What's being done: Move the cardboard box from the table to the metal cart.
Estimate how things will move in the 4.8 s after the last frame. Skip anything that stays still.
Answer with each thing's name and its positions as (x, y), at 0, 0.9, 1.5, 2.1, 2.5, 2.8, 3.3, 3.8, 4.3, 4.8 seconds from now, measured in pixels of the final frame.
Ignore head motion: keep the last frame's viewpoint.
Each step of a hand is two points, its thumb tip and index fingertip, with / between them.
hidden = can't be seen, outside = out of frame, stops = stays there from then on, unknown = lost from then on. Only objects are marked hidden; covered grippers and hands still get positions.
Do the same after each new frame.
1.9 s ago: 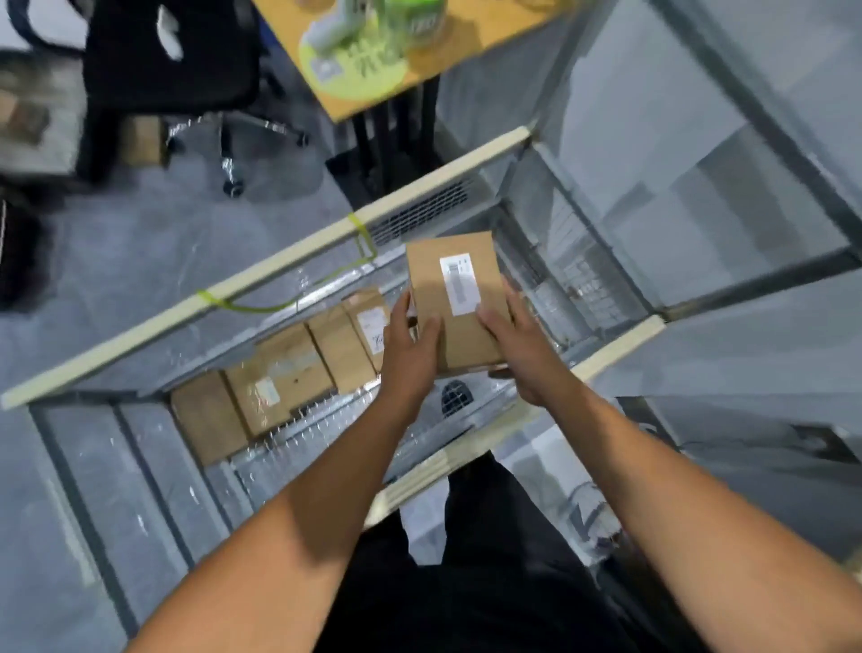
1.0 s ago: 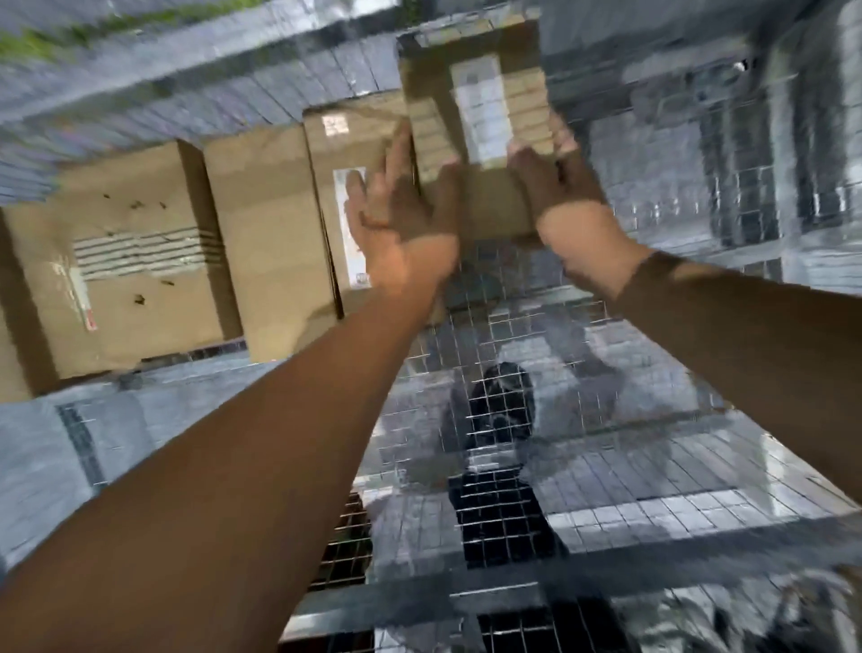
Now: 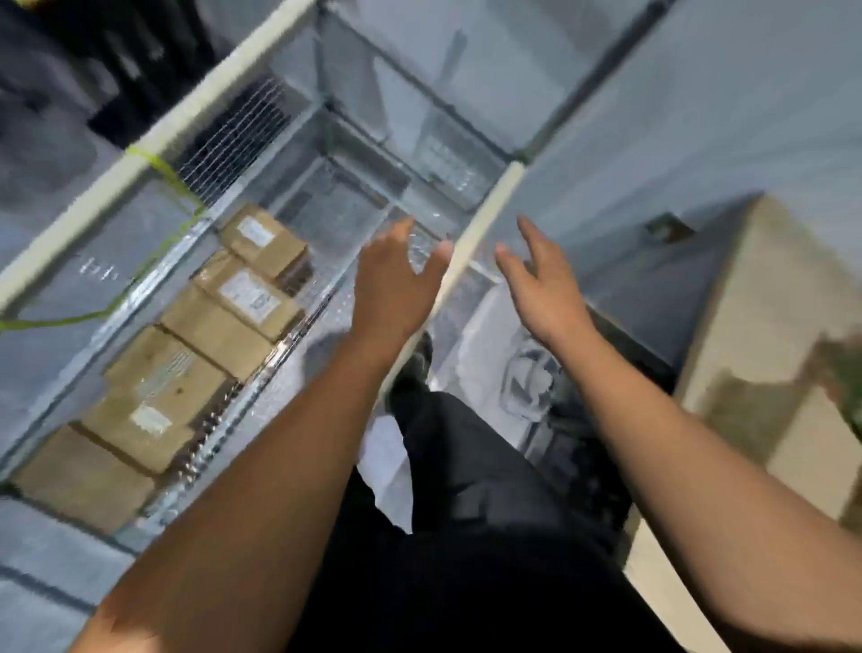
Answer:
plain cardboard box: hidden (821, 473) (801, 382) (475, 169) (339, 171) (319, 191) (299, 211) stops
left hand: (446, 243)/(410, 219) (803, 480)/(774, 429) (773, 398)/(748, 352) (464, 185)/(413, 166) (335, 182)/(302, 178) (318, 197)/(288, 205) (315, 223)/(281, 212) (325, 209)/(283, 193) (436, 200)/(398, 166) (708, 393)/(686, 323)
right hand: (497, 244)/(519, 215) outside (845, 430)/outside (509, 186)/(535, 119) (362, 171)/(363, 137) (342, 187)/(340, 168) (319, 206)/(318, 194) (337, 178)/(337, 167) (508, 202)/(530, 171) (795, 429)/(837, 407)

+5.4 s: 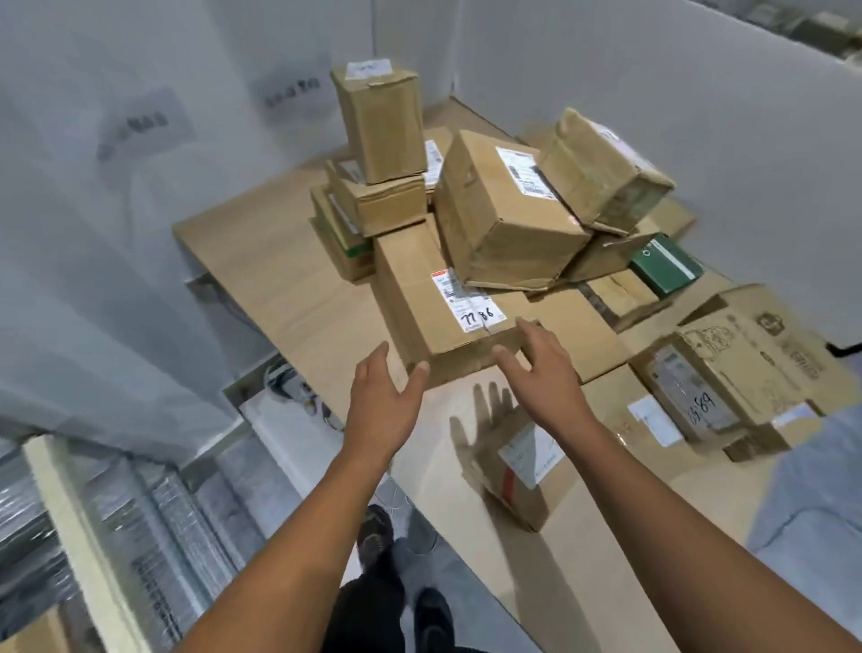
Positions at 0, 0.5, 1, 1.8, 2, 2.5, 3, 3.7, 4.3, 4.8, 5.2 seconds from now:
large taped cardboard box with label marked 7786: (442, 299) (434, 295) (442, 343) (381, 411) (341, 410) (289, 394) (139, 444) outside (54, 584) (50, 598) (61, 583)
left hand: (422, 360)/(383, 339) (445, 314)/(407, 302) (433, 358)/(415, 338) (350, 461)/(329, 437) (301, 467)/(284, 444) (221, 452)/(199, 426) (71, 539)/(32, 534) outside (8, 620)/(17, 633) (15, 619)/(26, 637) (20, 612)/(10, 652)
right hand: (496, 345)/(518, 314) (488, 304)/(521, 294) (504, 333)/(515, 335) (431, 411)/(439, 383) (377, 411)/(388, 384) (296, 391)/(313, 361) (136, 453)/(147, 399) outside outside outside (17, 577)/outside

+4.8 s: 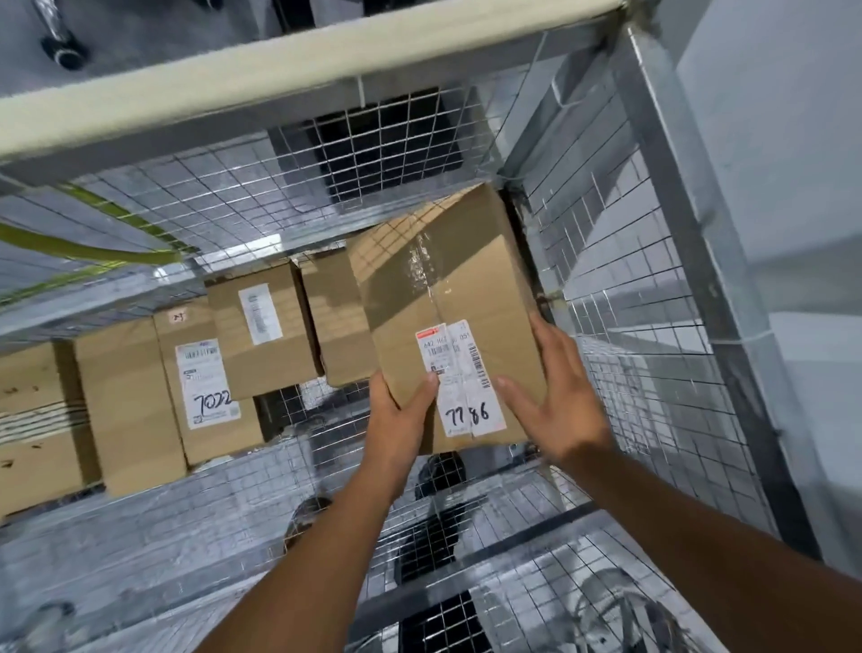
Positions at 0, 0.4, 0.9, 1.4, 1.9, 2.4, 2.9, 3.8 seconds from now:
large taped cardboard box with label marked 7786: (448, 320) (462, 313) (470, 302) (478, 308) (474, 300) (480, 321) stops
left hand: (435, 377)/(405, 364) (444, 351)/(398, 328) (451, 318)/(429, 255) (448, 309)/(429, 255) (422, 375)/(402, 293) unknown
right hand: (495, 378)/(534, 304) (495, 354)/(520, 287) (478, 330)/(501, 284) (467, 317)/(498, 331) (450, 367)/(483, 317) outside unknown

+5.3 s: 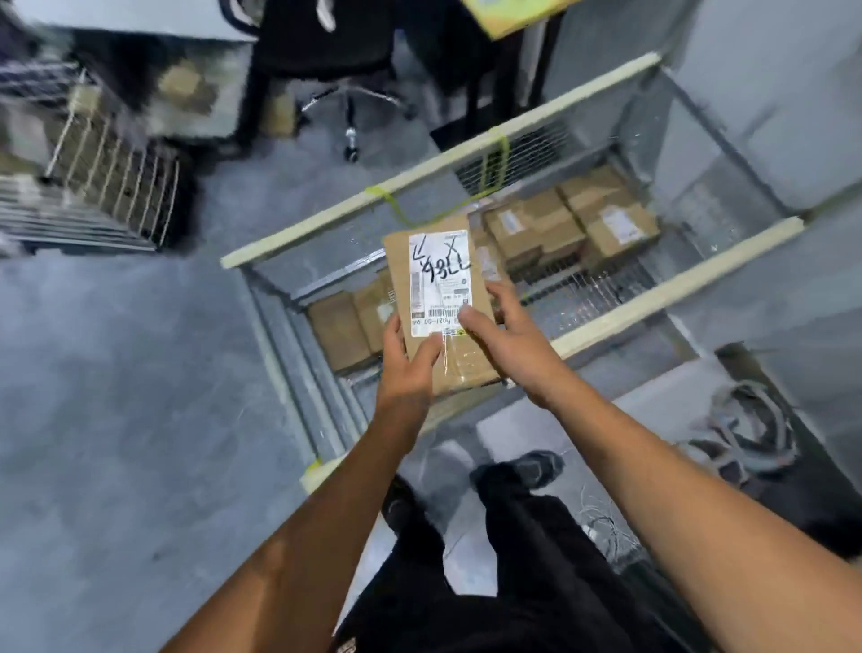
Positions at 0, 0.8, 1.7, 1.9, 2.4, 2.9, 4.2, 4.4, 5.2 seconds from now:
narrow cardboard box with X-marked label: (442, 303) (385, 372) (363, 384) stops
left hand: (441, 333)/(410, 308) (379, 376)/(360, 371) (382, 388)/(368, 370) (396, 352)/(379, 345) (567, 350)/(549, 303) outside outside outside outside
right hand: (461, 305)/(471, 282) (389, 362)/(392, 345) (413, 330)/(420, 338) (432, 305)/(441, 309) (601, 345)/(637, 320) outside outside outside outside

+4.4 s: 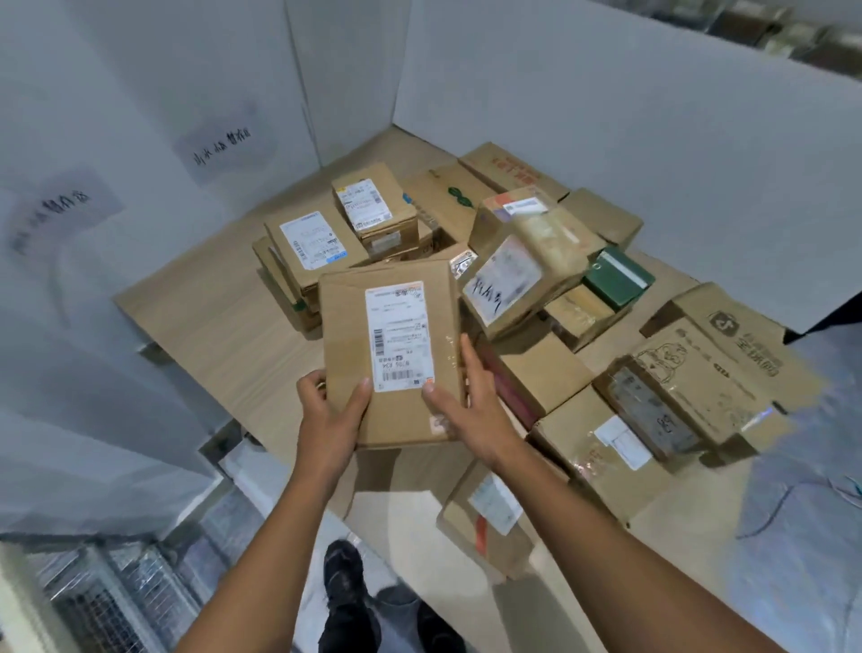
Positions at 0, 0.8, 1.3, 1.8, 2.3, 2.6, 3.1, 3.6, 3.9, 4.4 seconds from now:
large cardboard box with white label and pink sticker: (392, 350) (260, 521) (147, 605) outside outside outside outside outside outside outside
left hand: (369, 376)/(332, 370) (262, 524)/(217, 499) (176, 587)/(120, 566) outside outside outside outside outside outside outside
right hand: (422, 382)/(466, 327) (329, 524)/(371, 421) (263, 547)/(296, 434) outside/(91, 580) outside outside outside outside outside outside

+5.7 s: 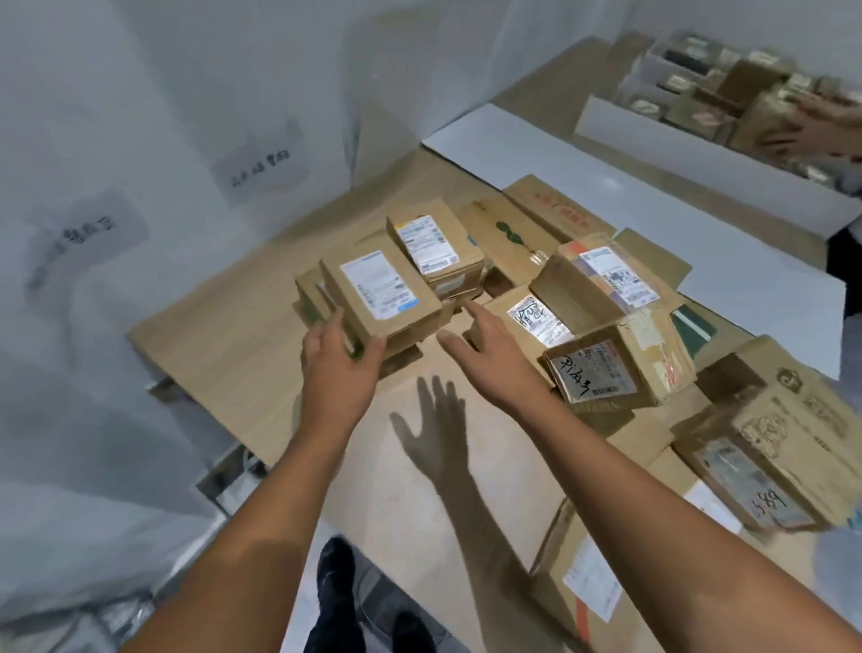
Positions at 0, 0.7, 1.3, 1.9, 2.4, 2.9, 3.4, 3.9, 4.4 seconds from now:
small cardboard box with blue-and-white label: (381, 291) (369, 288) (331, 335) outside outside outside outside outside outside
left hand: (377, 328)/(341, 304) (374, 309)/(346, 281) (334, 357)/(270, 342) outside outside outside outside outside outside
right hand: (439, 329)/(464, 295) (388, 279)/(417, 271) (357, 322)/(376, 311) outside outside outside outside outside outside

